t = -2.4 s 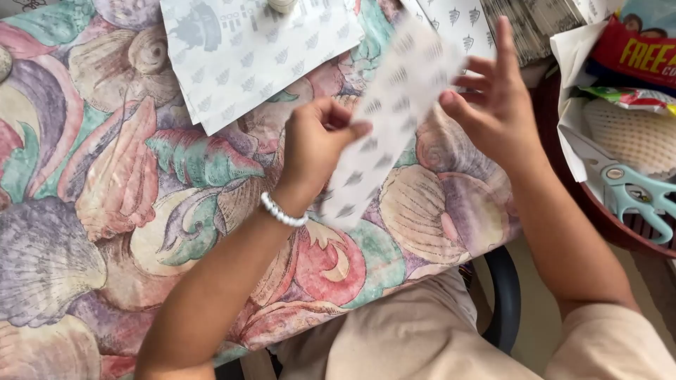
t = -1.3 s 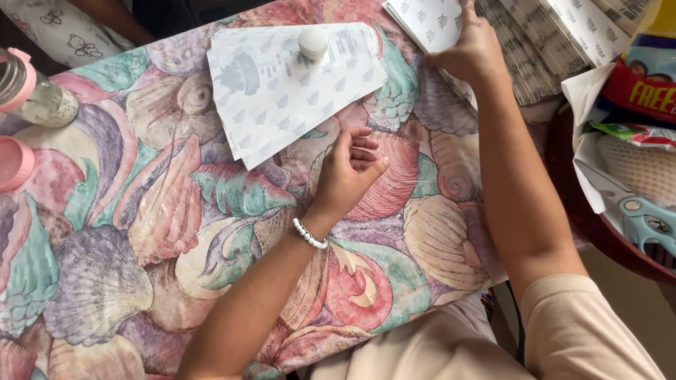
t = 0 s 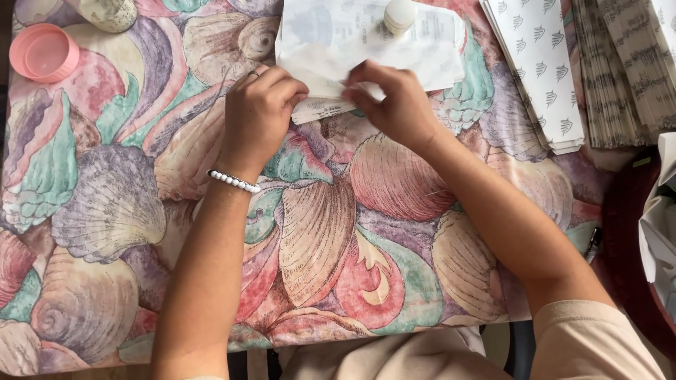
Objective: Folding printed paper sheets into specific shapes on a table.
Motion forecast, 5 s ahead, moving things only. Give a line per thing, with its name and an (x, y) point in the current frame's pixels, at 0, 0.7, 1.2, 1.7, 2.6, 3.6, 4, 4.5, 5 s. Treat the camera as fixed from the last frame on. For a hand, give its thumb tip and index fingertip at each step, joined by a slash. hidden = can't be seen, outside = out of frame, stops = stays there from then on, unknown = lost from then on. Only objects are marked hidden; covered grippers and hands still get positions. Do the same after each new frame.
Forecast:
tapered leaf-print paper sheet with logo: (359, 55) (359, 53) (356, 57) (337, 41) (263, 93) (331, 135) (332, 112) (332, 125) (327, 117)
left hand: (307, 94)/(305, 91) (325, 113)/(324, 98) (320, 95)/(311, 90) (221, 44)/(269, 55) (166, 91)/(150, 111) (223, 142)/(225, 148) (241, 134)/(245, 125) (238, 140)/(244, 128) (249, 145)/(217, 119)
right hand: (346, 93)/(347, 88) (370, 64)/(377, 55) (342, 103)/(350, 83) (342, 80)/(349, 34) (434, 104)/(412, 3) (416, 149)/(453, 90) (413, 155)/(446, 88) (418, 145)/(461, 79) (416, 146)/(444, 92)

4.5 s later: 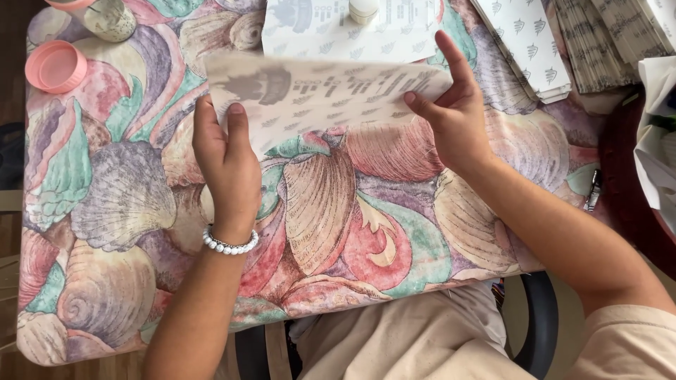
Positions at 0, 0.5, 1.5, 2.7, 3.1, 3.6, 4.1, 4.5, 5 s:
tapered leaf-print paper sheet with logo: (322, 95) (319, 90) (319, 90) (369, 201) (367, 199) stops
left hand: (234, 105)/(238, 96) (246, 114)/(214, 96) (238, 115)/(240, 99) (293, 156)/(292, 133) (295, 157)/(299, 146) (295, 158)/(300, 150) (303, 148)/(306, 144) (298, 148)/(302, 146) (299, 144)/(300, 148)
right hand: (406, 103)/(439, 35) (405, 106)/(425, 51) (357, 37)/(357, 28) (369, 139)/(371, 138) (369, 138)/(370, 139) (366, 137)/(370, 137) (369, 133)/(372, 136) (369, 136)/(370, 137) (382, 139)/(388, 146)

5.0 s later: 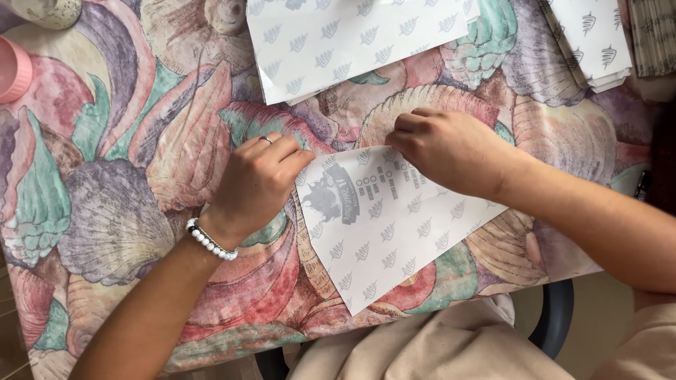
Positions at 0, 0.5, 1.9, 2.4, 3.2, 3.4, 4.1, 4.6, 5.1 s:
left hand: (306, 157)/(307, 161) (312, 160)/(313, 164) (285, 178)/(288, 176) (335, 192)/(356, 153) (347, 188)/(358, 151) (345, 191)/(373, 148) (330, 186)/(375, 157) (340, 184)/(380, 148) (344, 187)/(378, 155)
right hand: (402, 146)/(409, 154) (400, 154)/(400, 153) (402, 159)/(349, 154) (392, 164)/(355, 153) (479, 136)/(434, 130) (471, 151)/(419, 139) (463, 153)/(409, 142) (456, 152)/(412, 140) (461, 151)/(461, 156)

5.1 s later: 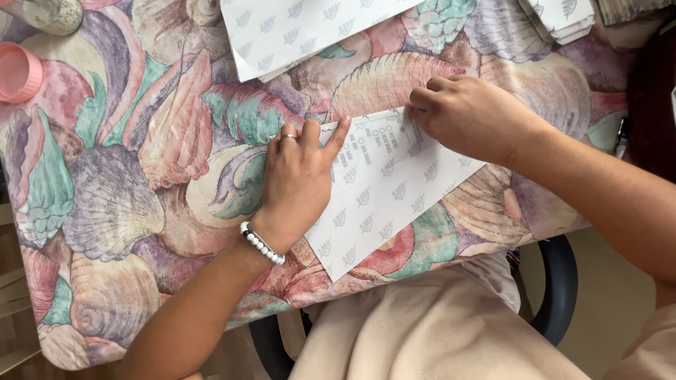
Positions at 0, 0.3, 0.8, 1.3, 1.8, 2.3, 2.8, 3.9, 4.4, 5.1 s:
left hand: (319, 157)/(347, 123) (314, 157)/(347, 120) (317, 155)/(348, 117) (323, 158)/(350, 118) (321, 156)/(333, 121) (322, 158)/(340, 120) (322, 156)/(339, 120) (335, 154)/(360, 116) (334, 151)/(362, 114) (300, 153)/(325, 124)
right hand: (429, 114)/(430, 119) (434, 114)/(436, 118) (463, 100)/(465, 112) (416, 118)/(406, 101) (353, 155)/(349, 117) (360, 137)/(367, 115) (437, 95)/(431, 82) (440, 118)/(428, 110) (421, 121)/(374, 100) (384, 135)/(339, 118)

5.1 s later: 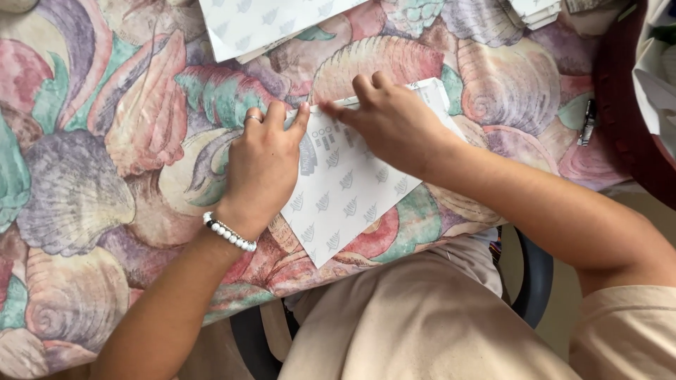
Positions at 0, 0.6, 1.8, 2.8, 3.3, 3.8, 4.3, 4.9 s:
tapered leaf-print paper sheet with logo: (351, 167) (347, 165) (389, 133) (323, 31) (427, 126) (403, 113) (388, 112) (396, 127)
left hand: (281, 137)/(305, 107) (283, 138)/(312, 104) (372, 93)/(348, 93) (266, 77)/(275, 53) (176, 63)/(252, 60) (297, 119)/(300, 109) (276, 125)/(280, 115) (303, 171)/(306, 158)
right hand: (366, 118)/(320, 101) (430, 112)/(441, 119) (511, 103)/(521, 52) (391, 64)/(390, 30) (413, 74)/(397, 73) (379, 63)/(360, 58) (433, 33)/outside (379, 210)/(363, 180)

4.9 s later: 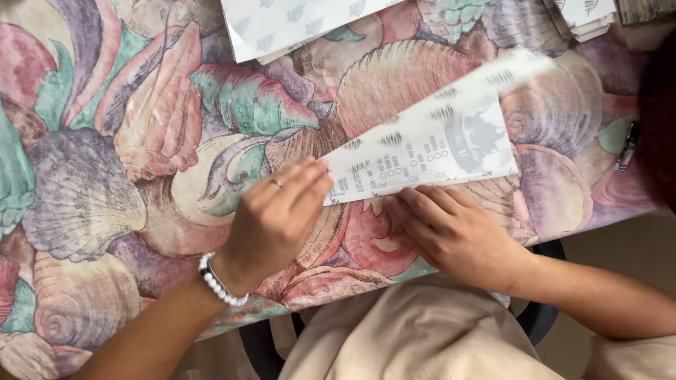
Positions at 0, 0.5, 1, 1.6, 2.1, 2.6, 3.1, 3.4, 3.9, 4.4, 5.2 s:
tapered leaf-print paper sheet with logo: (428, 148) (430, 152) (416, 157) (418, 155) (412, 158) (411, 155) (411, 157) (415, 156) (419, 156) stops
left hand: (325, 188)/(330, 176) (326, 200)/(332, 199) (324, 201)/(331, 193) (325, 201)/(330, 187) (324, 199)/(326, 197) (320, 199)/(331, 194) (319, 199)/(335, 194) (307, 201)/(327, 202) (319, 204)/(330, 203) (323, 197)/(331, 201) (329, 205)/(345, 187)
right hand: (402, 231)/(387, 199) (408, 221)/(393, 202) (395, 209)/(364, 172) (422, 197)/(416, 174) (419, 201)/(416, 186) (386, 199)/(374, 189) (416, 194)/(409, 185) (424, 193)/(412, 185) (442, 191)/(434, 182) (435, 192)/(435, 184) (452, 192)/(436, 181)

